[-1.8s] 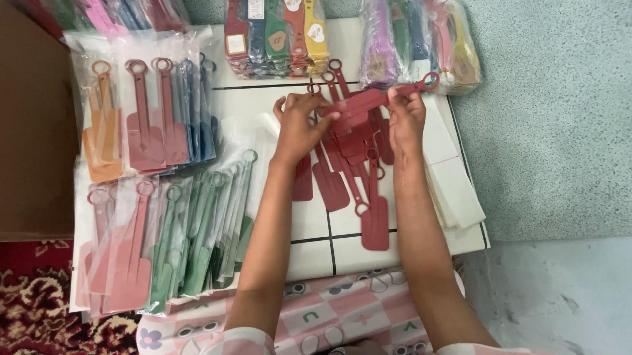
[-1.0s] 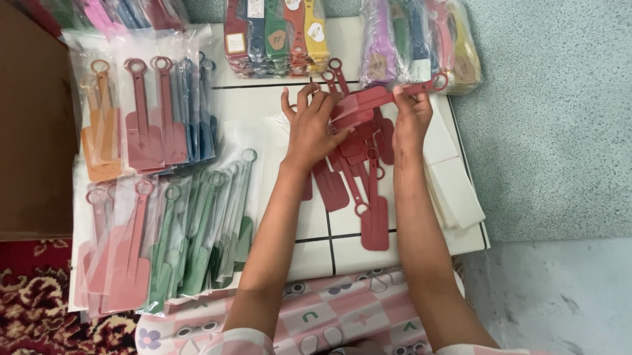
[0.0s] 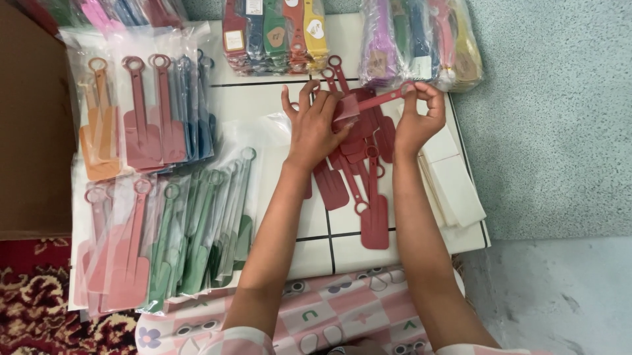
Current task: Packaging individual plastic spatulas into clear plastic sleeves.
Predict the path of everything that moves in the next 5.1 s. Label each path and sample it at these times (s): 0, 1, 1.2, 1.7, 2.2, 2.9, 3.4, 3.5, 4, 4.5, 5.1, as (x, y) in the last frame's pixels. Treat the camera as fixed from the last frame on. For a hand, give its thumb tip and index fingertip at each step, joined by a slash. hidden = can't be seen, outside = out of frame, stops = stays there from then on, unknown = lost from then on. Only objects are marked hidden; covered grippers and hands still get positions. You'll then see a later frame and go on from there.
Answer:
red plastic spatula: (361, 105) (363, 101) (364, 102) (370, 102) (366, 101) (356, 101) (343, 105) (343, 106) (337, 106) (340, 104) (320, 115)
clear plastic sleeve: (291, 122) (291, 114) (292, 113) (306, 114) (305, 115) (311, 113) stops
left hand: (346, 126)/(340, 97) (324, 126)/(320, 95) (325, 122)/(320, 91) (340, 129)/(337, 95) (335, 125)/(330, 90) (327, 123)/(322, 83) (327, 125)/(324, 89) (328, 125)/(323, 89) (315, 117)/(315, 95) (320, 123)/(311, 95) (310, 108)/(316, 98)
right hand: (410, 87)/(415, 85) (412, 87)/(419, 86) (411, 88)/(420, 88) (420, 90)/(426, 90) (416, 88)/(422, 89) (408, 89)/(412, 90) (397, 89)/(402, 93) (396, 89)/(402, 94) (390, 91)/(396, 94) (395, 88)/(400, 88) (376, 97)/(376, 101)

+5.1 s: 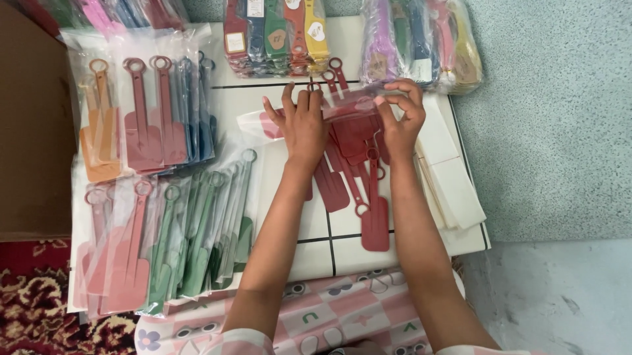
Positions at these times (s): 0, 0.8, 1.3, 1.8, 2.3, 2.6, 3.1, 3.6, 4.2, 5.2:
red plastic spatula: (322, 114) (322, 111) (320, 111) (314, 113) (312, 112) (324, 111) (347, 119) (293, 95) (143, 102) (128, 111)
clear plastic sleeve: (316, 112) (319, 110) (319, 109) (323, 109) (319, 108) (332, 108) (353, 114) (296, 91) (144, 96) (127, 105)
left hand: (312, 108)/(318, 97) (303, 110)/(307, 99) (303, 112)/(307, 101) (307, 116)/(312, 100) (313, 112)/(309, 97) (333, 125)/(320, 90) (348, 134)/(349, 105) (308, 103)/(285, 76) (176, 72)/(119, 45) (211, 94)/(175, 66)
right hand: (378, 97)/(379, 101) (377, 94)/(381, 99) (375, 95)/(384, 104) (362, 103)/(368, 103) (362, 101)/(375, 84) (389, 88)/(409, 81) (402, 87)/(405, 78) (391, 94)/(392, 84) (383, 97)/(380, 93) (379, 98)/(379, 93)

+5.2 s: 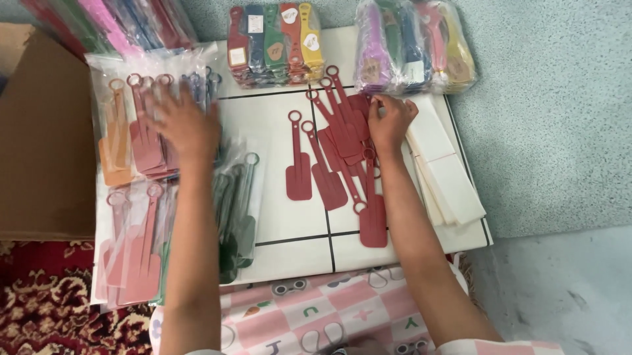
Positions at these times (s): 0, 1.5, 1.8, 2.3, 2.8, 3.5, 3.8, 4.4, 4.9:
clear plastic sleeve: hidden (330, 143) (322, 139) (315, 139) (305, 145) (308, 148) (305, 149) (301, 145) (345, 98)
left hand: (215, 104)/(182, 81) (331, 134)/(323, 83) (329, 137)/(332, 103) (319, 122)/(318, 120) (333, 119)/(329, 119) (333, 126)/(330, 124) (333, 129)/(330, 126) (330, 119)/(331, 115) (294, 102)/(277, 92)
right hand: (373, 101)/(372, 97) (370, 95)/(366, 92) (358, 104)/(366, 86) (358, 100)/(359, 98) (341, 116)/(342, 112) (350, 120)/(342, 116) (351, 120)/(341, 119) (349, 122)/(348, 114) (377, 101)/(377, 90)

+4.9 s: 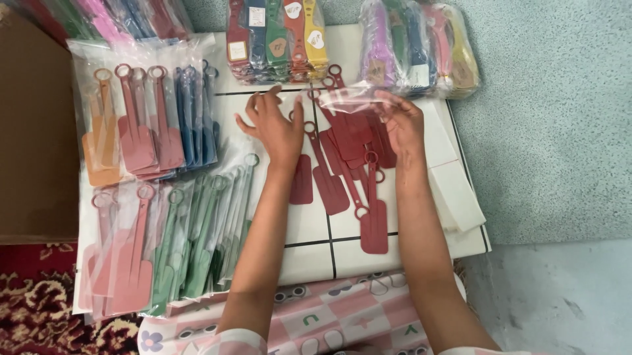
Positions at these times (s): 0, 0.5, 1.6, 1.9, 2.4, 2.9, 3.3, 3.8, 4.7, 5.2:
clear plastic sleeve: (351, 99) (325, 92) (315, 103) (316, 105) (315, 119) (296, 138) (285, 134) stops
red plastic spatula: (348, 106) (348, 106) (348, 106) (348, 106) (348, 106) (348, 106) (350, 105) (346, 116) (402, 94) (397, 97)
left hand: (298, 101)/(281, 90) (279, 90)/(264, 82) (255, 89)/(259, 96) (250, 86)/(255, 98) (352, 132)/(335, 103) (349, 136)/(345, 117) (328, 119)/(320, 101) (327, 117)/(317, 98) (329, 121)/(321, 100) (331, 120)/(321, 98)
right hand: (384, 103)/(384, 93) (395, 102)/(390, 93) (376, 113)/(375, 99) (370, 113)/(369, 102) (360, 113)/(358, 107) (352, 117)/(350, 117) (340, 118)/(348, 114) (349, 123)/(350, 114) (402, 91)/(413, 89) (396, 96)/(405, 97)

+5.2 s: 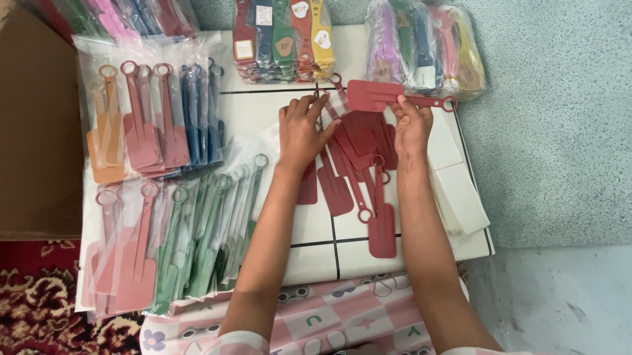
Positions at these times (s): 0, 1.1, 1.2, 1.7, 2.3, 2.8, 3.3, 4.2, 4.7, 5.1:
clear plastic sleeve: (288, 134) (290, 148) (289, 149) (288, 148) (292, 143) (288, 148) (286, 139) (293, 136) (290, 137) (288, 125)
red plastic spatula: (402, 99) (373, 93) (370, 91) (373, 94) (385, 106) (381, 111) (379, 108) (379, 111) (363, 116) (355, 111)
left hand: (337, 121)/(327, 98) (345, 120)/(341, 110) (339, 116)/(335, 107) (339, 117)/(334, 109) (345, 150)/(331, 98) (333, 147)/(332, 122) (331, 138)/(321, 110) (333, 137)/(322, 109) (320, 128)/(320, 116) (309, 120)/(309, 99)
right hand: (402, 97)/(410, 99) (361, 114)/(371, 97) (351, 126)/(365, 103) (352, 124)/(360, 110) (430, 90)/(444, 82) (420, 92)/(433, 82) (423, 95)/(436, 88) (423, 96)/(434, 95) (408, 102)/(414, 100) (399, 101)/(406, 101)

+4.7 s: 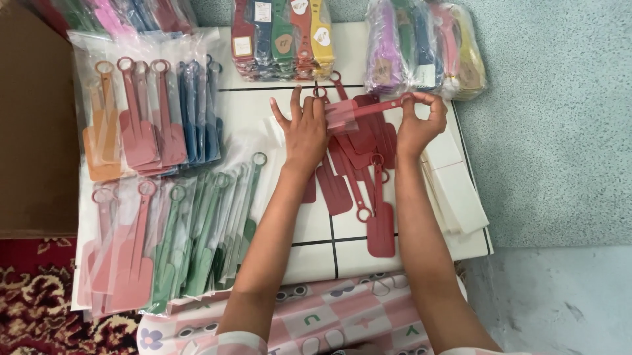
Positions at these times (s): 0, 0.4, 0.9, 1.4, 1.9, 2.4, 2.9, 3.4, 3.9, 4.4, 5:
clear plastic sleeve: (289, 132) (288, 120) (290, 120) (293, 114) (296, 111) (298, 116) (292, 116) (286, 111) (296, 111) (303, 108) (313, 111)
red plastic spatula: (362, 111) (355, 106) (340, 109) (340, 108) (339, 107) (325, 113) (321, 111) (318, 108) (304, 110) (306, 106) (297, 111)
left hand: (319, 123)/(319, 111) (308, 115)/(309, 93) (306, 111)/(312, 95) (304, 112)/(309, 96) (307, 120)/(308, 87) (315, 124)/(318, 99) (301, 103)/(306, 96) (290, 105)/(297, 84) (303, 105)/(310, 89) (292, 98)/(296, 81) (304, 106)/(314, 85)
right hand: (407, 97)/(414, 96) (399, 97)/(405, 97) (386, 98)/(393, 99) (389, 98)/(396, 99) (390, 97)/(397, 96) (372, 99)/(378, 101) (372, 99)/(378, 101) (372, 98)/(376, 100) (366, 107)/(359, 100) (364, 104)/(364, 98) (348, 111)/(355, 107)

